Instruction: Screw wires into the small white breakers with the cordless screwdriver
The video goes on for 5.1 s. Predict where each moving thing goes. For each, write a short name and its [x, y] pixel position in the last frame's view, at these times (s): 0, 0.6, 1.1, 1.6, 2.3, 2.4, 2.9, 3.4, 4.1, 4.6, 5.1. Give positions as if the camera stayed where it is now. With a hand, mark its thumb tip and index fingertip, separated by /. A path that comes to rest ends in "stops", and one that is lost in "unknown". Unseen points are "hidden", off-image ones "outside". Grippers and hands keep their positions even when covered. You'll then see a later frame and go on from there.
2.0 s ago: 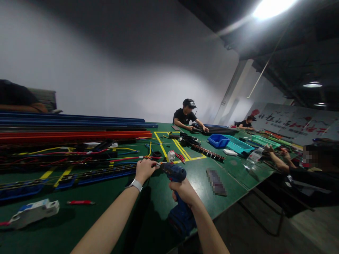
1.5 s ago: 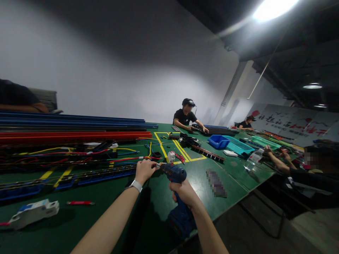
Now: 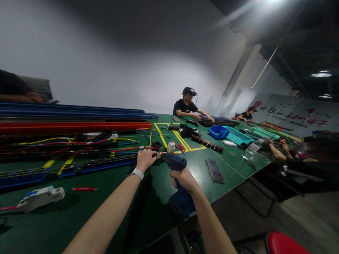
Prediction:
blue cordless screwdriver: [179, 181] [179, 181] [179, 181] [179, 181] [179, 182] [179, 181] [179, 181] [179, 183] [191, 182] [202, 156] [203, 155]
right hand: [171, 174]/[170, 170] [171, 174]/[172, 172] [172, 174]/[171, 172] [171, 174]/[172, 173] [171, 174]/[171, 171] [171, 174]/[171, 171] [171, 174]/[170, 171] [172, 174]/[171, 170] [187, 173]/[186, 171] [199, 149]/[199, 150] unknown

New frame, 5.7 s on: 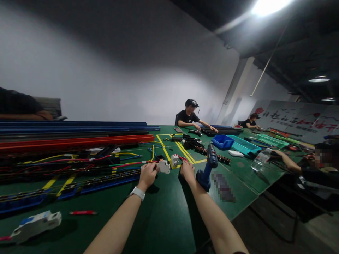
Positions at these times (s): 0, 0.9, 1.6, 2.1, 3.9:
short red wire: [183, 160] [177, 172] stops
left hand: [158, 167]/[159, 168] [157, 166]/[158, 168] [160, 169]/[160, 168] [164, 173]/[163, 168] unknown
right hand: [183, 165]/[182, 161] [175, 171]/[173, 170] [175, 173]/[174, 173] [174, 173]/[173, 173] [176, 175]/[173, 169]

